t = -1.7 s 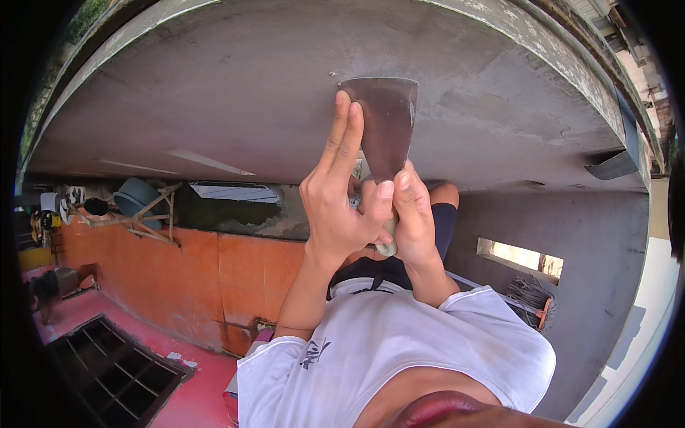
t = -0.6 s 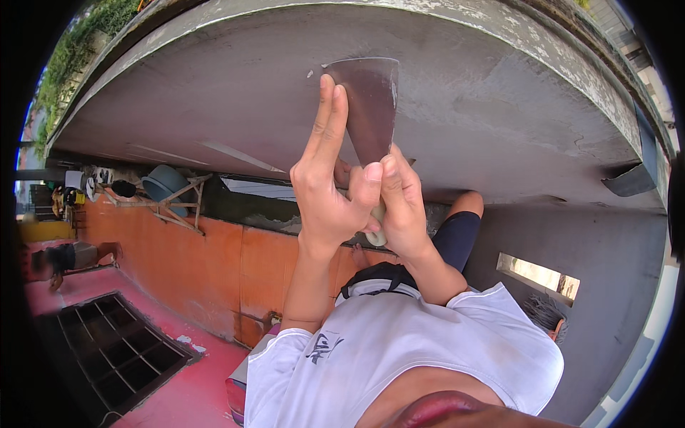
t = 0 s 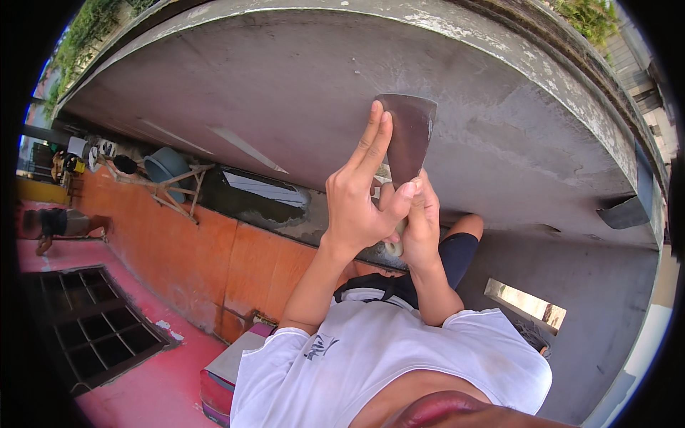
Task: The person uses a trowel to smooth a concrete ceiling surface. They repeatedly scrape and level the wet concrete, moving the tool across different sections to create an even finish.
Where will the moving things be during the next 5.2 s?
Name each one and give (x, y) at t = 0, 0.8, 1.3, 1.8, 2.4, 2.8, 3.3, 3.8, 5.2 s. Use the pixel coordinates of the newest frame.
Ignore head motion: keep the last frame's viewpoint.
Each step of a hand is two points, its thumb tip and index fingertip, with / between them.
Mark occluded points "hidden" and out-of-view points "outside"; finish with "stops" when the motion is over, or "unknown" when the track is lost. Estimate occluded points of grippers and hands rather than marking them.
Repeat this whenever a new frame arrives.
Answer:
metal scraper trowel with cream handle: (406, 160) (414, 167) (439, 195) (495, 251) (431, 189) (414, 176) (416, 171) (419, 167) (424, 162)
left hand: (406, 183)/(384, 111) (412, 186)/(396, 113) (379, 124)/(338, 71) (347, 104)/(301, 76) (409, 223)/(415, 229) (393, 211)/(401, 213) (394, 213)/(402, 213) (392, 217)/(408, 214) (395, 207)/(414, 191)
right hand: (420, 176)/(391, 150) (426, 180)/(402, 149) (463, 207)/(430, 166) (492, 252)/(491, 248) (430, 172)/(428, 172) (421, 153)/(401, 170) (423, 147)/(391, 162) (426, 142)/(391, 164) (438, 124)/(393, 148)

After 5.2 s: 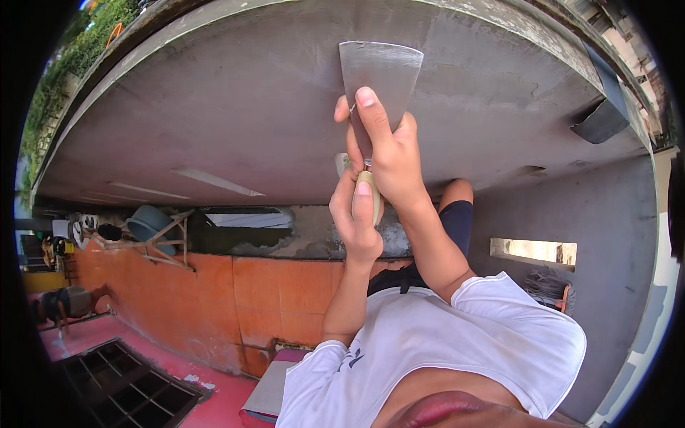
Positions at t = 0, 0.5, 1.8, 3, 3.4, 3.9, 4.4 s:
metal scraper trowel with cream handle: (372, 123) (457, 129) (438, 105) (437, 110) (439, 112) (445, 98) (447, 102)
left hand: (359, 177)/(376, 159) (435, 186)/(441, 186) (403, 174)/(414, 171) (412, 178)/(420, 183) (418, 180)/(422, 179) (421, 168)/(423, 165) (424, 169)/(429, 165)
right hand: (370, 78)/(337, 118) (463, 97)/(432, 124) (441, 74)/(405, 99) (441, 76)/(407, 102) (443, 72)/(414, 102) (450, 61)/(416, 92) (453, 57)/(422, 85)

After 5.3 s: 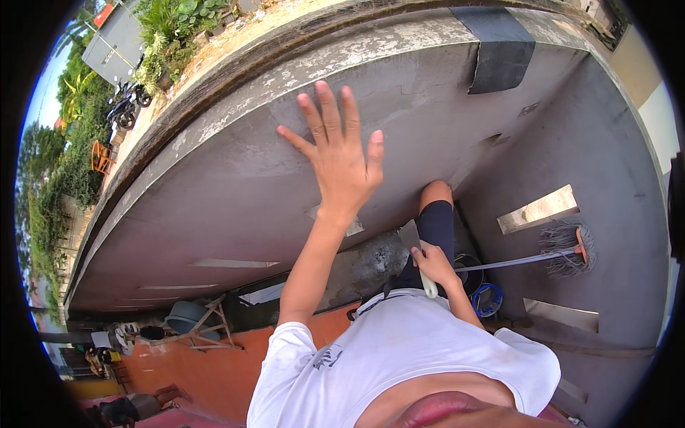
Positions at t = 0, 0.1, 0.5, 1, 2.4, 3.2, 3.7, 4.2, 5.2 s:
metal scraper trowel with cream handle: (418, 257) (421, 250) (395, 196) (381, 195) (356, 162) (342, 153) (352, 163) (350, 152) (360, 155)
left hand: (378, 143)/(360, 101) (417, 183)/(422, 150) (397, 234)/(389, 203) (378, 231)/(397, 223) (368, 210)/(379, 198) (352, 202)/(369, 192) (359, 212)/(376, 203) (356, 200)/(374, 189) (370, 198)/(385, 189)
right hand: (416, 249)/(417, 245) (419, 235)/(420, 222) (398, 184)/(407, 137) (384, 168)/(404, 119) (315, 135)/(336, 151) (298, 118)/(322, 136) (311, 135)/(336, 154) (308, 120)/(337, 144) (318, 124)/(349, 147)

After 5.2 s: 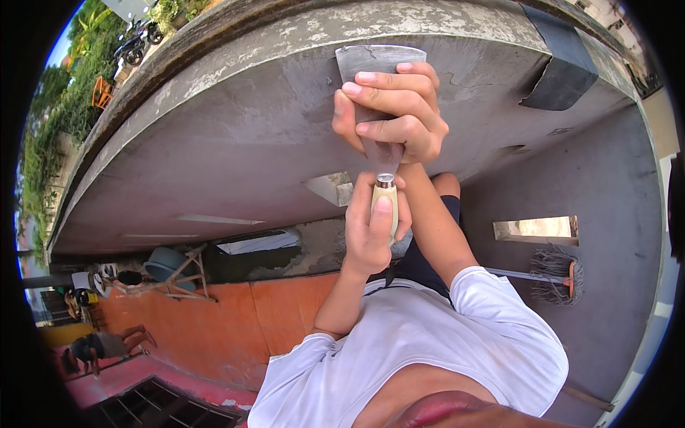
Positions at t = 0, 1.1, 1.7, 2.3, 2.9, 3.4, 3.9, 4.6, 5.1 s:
metal scraper trowel with cream handle: (383, 142) (395, 144) (407, 133) (362, 157) (240, 248) (284, 225) (351, 172) (337, 164) (344, 172)
left hand: (384, 196)/(401, 186) (399, 197)/(410, 187) (410, 189)/(419, 181) (358, 204)/(375, 193) (254, 265)/(264, 247) (293, 255)/(309, 236) (343, 217)/(364, 198) (325, 210)/(346, 194) (337, 219)/(356, 199)
right hand: (339, 94)/(373, 132) (352, 100)/(382, 134) (362, 90)/(392, 122) (321, 145)/(339, 156) (295, 189)/(258, 192) (332, 163)/(303, 153) (327, 148)/(326, 144) (312, 125)/(307, 125) (322, 130)/(314, 132)

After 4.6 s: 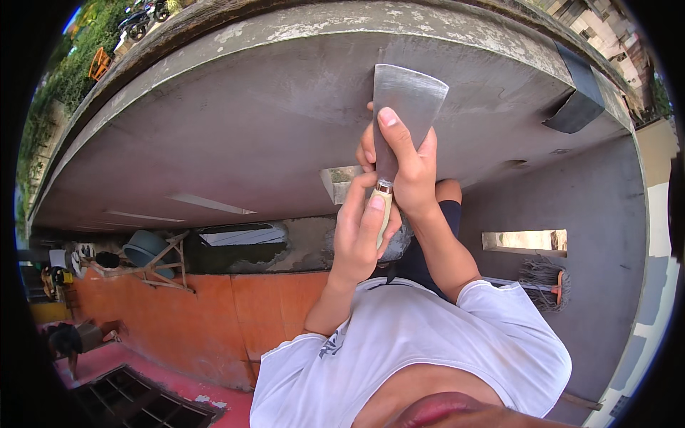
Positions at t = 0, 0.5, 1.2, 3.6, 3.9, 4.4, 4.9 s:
left hand: (375, 195)/(391, 182) (387, 205)/(401, 188) (396, 198)/(403, 185) (383, 195)/(393, 179) (384, 195)/(393, 181) (391, 192)/(398, 176) (387, 198)/(397, 185)

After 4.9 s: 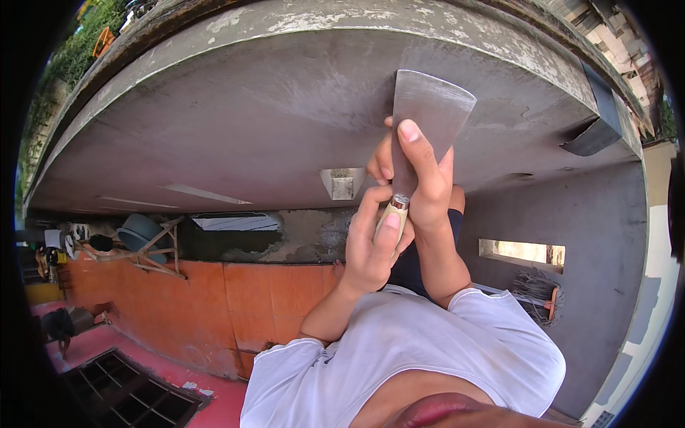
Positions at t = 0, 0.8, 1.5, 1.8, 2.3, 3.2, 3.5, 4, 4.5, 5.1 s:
metal scraper trowel with cream handle: (413, 158) (416, 147) (406, 244) (426, 235) (437, 248) (414, 156) (413, 143) (410, 167) (406, 165) (409, 160)
left hand: (393, 215)/(404, 200) (395, 207)/(405, 186) (399, 269)/(401, 254) (413, 223)/(426, 198) (494, 236)/(504, 218) (473, 181)/(438, 161) (481, 173)/(442, 154) (460, 185)/(426, 181) (448, 199)/(422, 186) (454, 205)/(427, 184)
right hand: (410, 121)/(384, 123) (415, 101)/(384, 104) (406, 250)/(394, 247) (431, 241)/(413, 236) (444, 253)/(446, 229) (427, 181)/(400, 173) (428, 177)/(389, 178) (416, 196)/(384, 198) (413, 202)/(381, 214) (420, 202)/(382, 218)

